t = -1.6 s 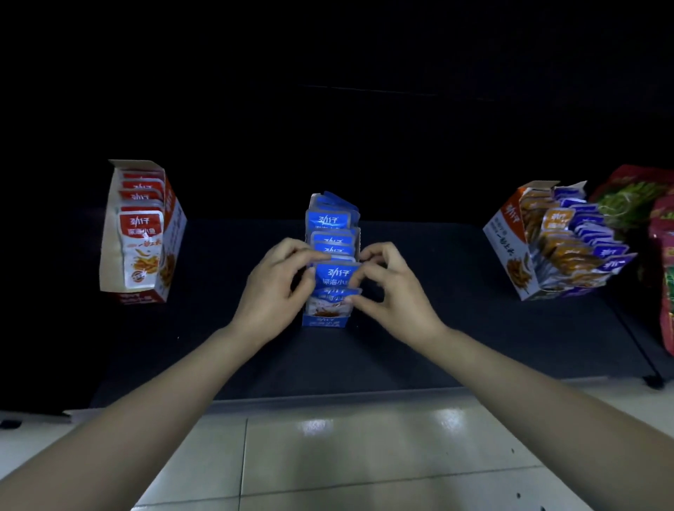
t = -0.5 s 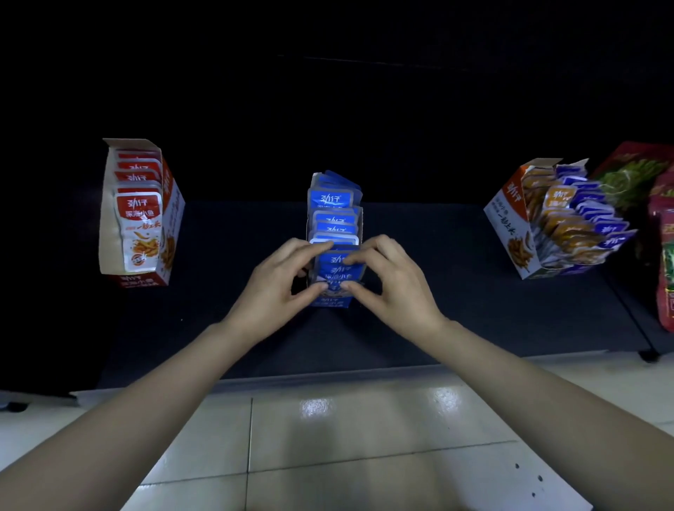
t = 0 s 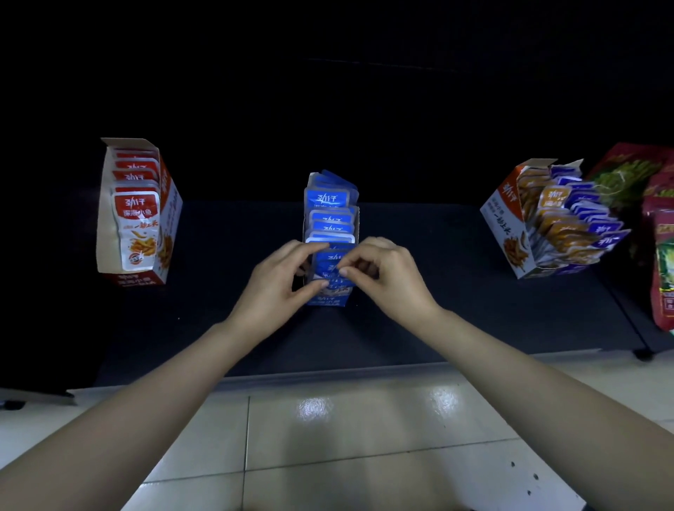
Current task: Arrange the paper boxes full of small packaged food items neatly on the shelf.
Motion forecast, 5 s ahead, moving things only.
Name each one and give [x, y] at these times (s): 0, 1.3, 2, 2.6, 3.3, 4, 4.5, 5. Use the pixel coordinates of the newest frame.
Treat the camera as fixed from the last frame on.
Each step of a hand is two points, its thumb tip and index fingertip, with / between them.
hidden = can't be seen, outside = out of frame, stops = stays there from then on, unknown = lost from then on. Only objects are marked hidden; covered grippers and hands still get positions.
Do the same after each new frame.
left hand: [326, 281]/[327, 245] [323, 280]/[321, 272] [320, 279]/[330, 257] [322, 278]/[307, 227] [330, 284]/[306, 224] [344, 290]/[309, 216] [348, 293]/[303, 216] [349, 297]/[308, 214]
right hand: [342, 271]/[339, 266] [350, 263]/[345, 254] [348, 259]/[344, 250] [351, 250]/[340, 237] [334, 258]/[350, 217] [339, 249]/[354, 213] [335, 257]/[348, 221] [333, 245]/[347, 211]

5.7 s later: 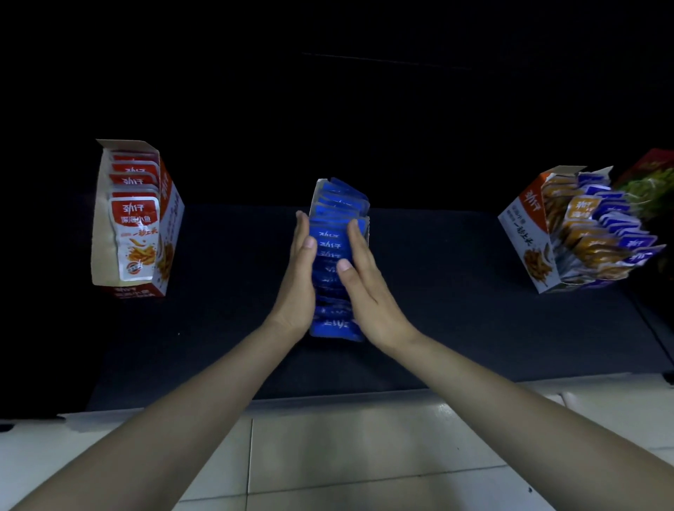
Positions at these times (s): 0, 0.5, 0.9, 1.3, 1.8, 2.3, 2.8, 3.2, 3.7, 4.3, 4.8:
paper box of blue snack packets: [338, 257] [343, 255] [342, 255] [344, 256] [343, 258] [343, 259] [343, 258] [344, 255] [343, 252] [337, 248] [200, 232]
left hand: [327, 232]/[310, 214] [336, 238]/[324, 212] [332, 230]/[320, 206] [333, 244]/[320, 212] [336, 246]/[317, 212] [338, 242]/[317, 209] [330, 219]/[310, 200] [325, 210]/[325, 194] [323, 247]/[357, 243] [301, 281]/[324, 269] [164, 275]/[184, 266]
right hand: [341, 260]/[353, 225] [353, 244]/[367, 214] [346, 253]/[361, 219] [365, 216]/[379, 188] [338, 210]/[328, 191] [356, 198]/[364, 170] [373, 211]/[375, 197] [363, 206]/[361, 192] [374, 241]/[363, 227] [353, 265]/[348, 246] [211, 248]/[215, 227]

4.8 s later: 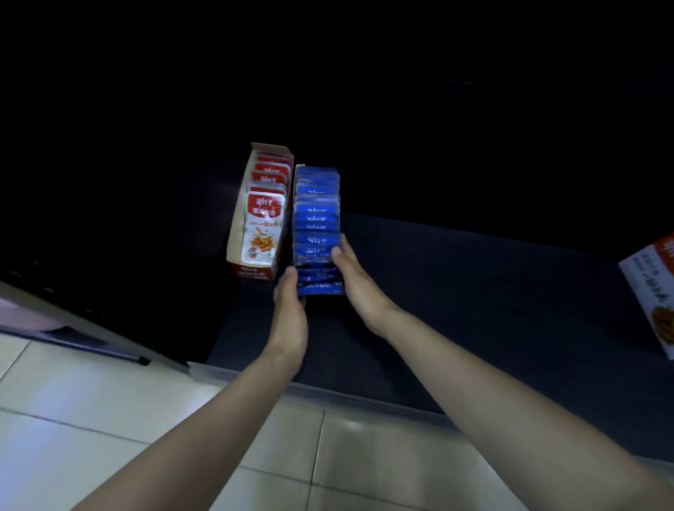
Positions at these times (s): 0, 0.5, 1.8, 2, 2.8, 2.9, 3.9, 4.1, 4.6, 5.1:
paper box of blue snack packets: [317, 230] [305, 220] hidden hidden [299, 223] stops
paper box of orange snack packets: [653, 292] [653, 292] [653, 292] [658, 286] [541, 274] [517, 269] [447, 269] stops
left hand: [294, 262]/[301, 258] [267, 262]/[275, 255] outside [669, 345]/outside [593, 346]/[565, 321] [561, 343]/[538, 319] [498, 334]/[466, 269] [502, 325]/[473, 267] [495, 298]/[461, 258] [498, 314]/[471, 268]
right hand: [332, 245]/[333, 228] [312, 232]/[320, 217] outside outside [608, 331]/[598, 306] [580, 328]/[570, 302] [494, 340]/[508, 288] [507, 322]/[515, 275] [494, 316]/[508, 265] [510, 304]/[512, 268]

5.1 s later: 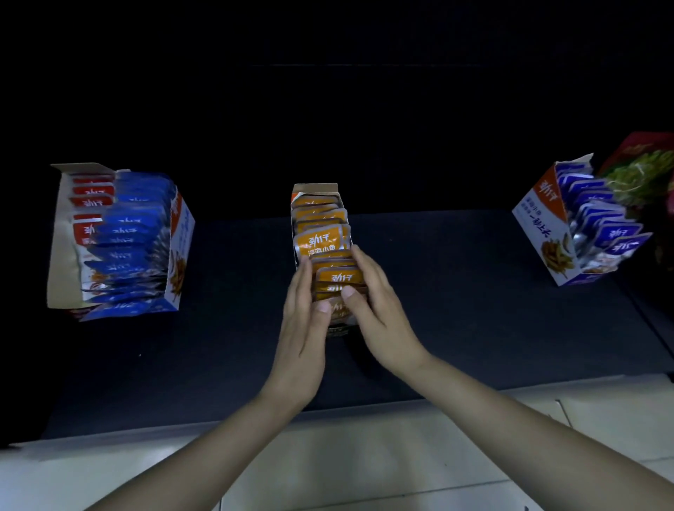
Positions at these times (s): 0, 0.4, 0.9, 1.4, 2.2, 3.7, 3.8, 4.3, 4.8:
left hand: [326, 299]/[306, 256] [322, 296]/[309, 252] [325, 291]/[306, 251] [323, 278]/[302, 245] [310, 275]/[299, 240] [316, 292]/[314, 254] [317, 292]/[313, 253] [320, 293]/[318, 256] [322, 295]/[320, 260]
right hand: [345, 284]/[351, 245] [348, 273]/[351, 234] [343, 276]/[336, 245] [338, 270]/[336, 235] [332, 277]/[327, 243] [342, 251]/[338, 230] [340, 254]/[332, 242] [347, 241]/[335, 234] [348, 260]/[337, 250]

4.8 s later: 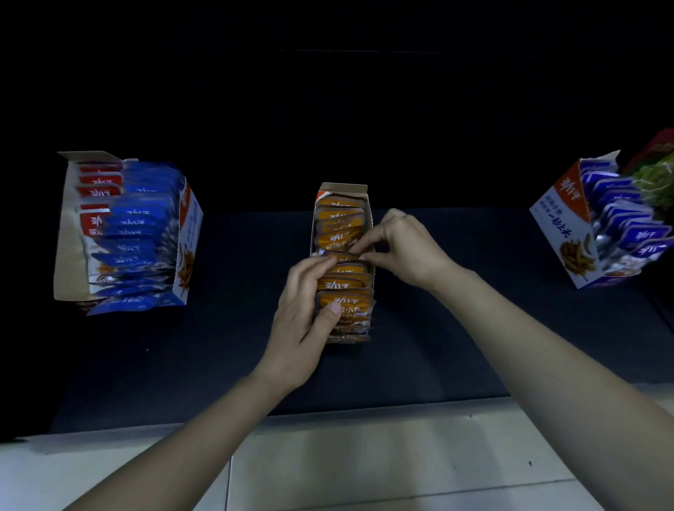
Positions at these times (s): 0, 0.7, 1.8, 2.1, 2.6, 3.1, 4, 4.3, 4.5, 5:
left hand: [337, 295]/[334, 258] [340, 291]/[326, 244] [339, 298]/[336, 256] [305, 279]/[309, 248] [307, 275]/[320, 253] [306, 277]/[320, 254] [311, 278]/[325, 258] [313, 282]/[327, 262] [313, 284]/[328, 269] [322, 288]/[316, 240]
right hand: [361, 257]/[351, 246] [353, 250]/[343, 233] [362, 260]/[354, 244] [362, 268]/[352, 246] [354, 270]/[359, 249] [352, 272]/[357, 246] [358, 262]/[361, 247] [353, 264]/[350, 263] [351, 273]/[346, 268] [363, 260]/[355, 258]

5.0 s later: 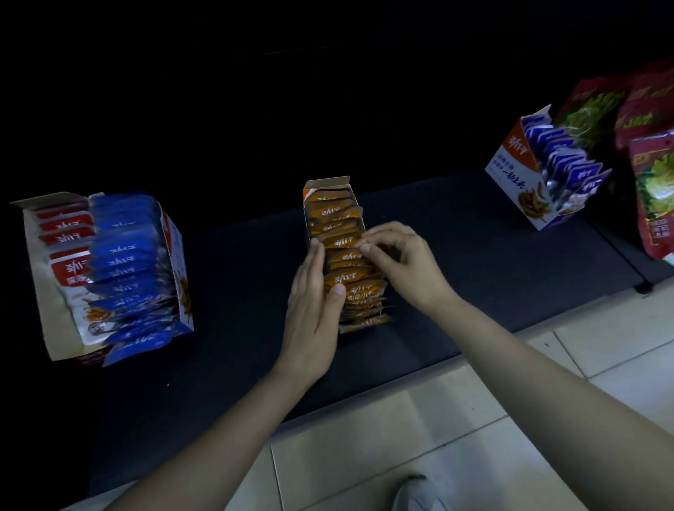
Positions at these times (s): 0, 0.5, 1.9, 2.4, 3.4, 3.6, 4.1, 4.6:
left hand: [341, 281]/[319, 238] [340, 258]/[310, 224] [342, 250]/[311, 210] [337, 253]/[311, 213] [322, 233]/[301, 201] [338, 230]/[317, 193] [341, 274]/[314, 240] [344, 279]/[321, 237]
right hand: [365, 247]/[356, 246] [359, 257]/[357, 226] [353, 232]/[342, 221] [343, 230]/[335, 199] [361, 220]/[354, 190] [359, 239]/[361, 206] [375, 268]/[371, 240] [368, 266]/[362, 237]

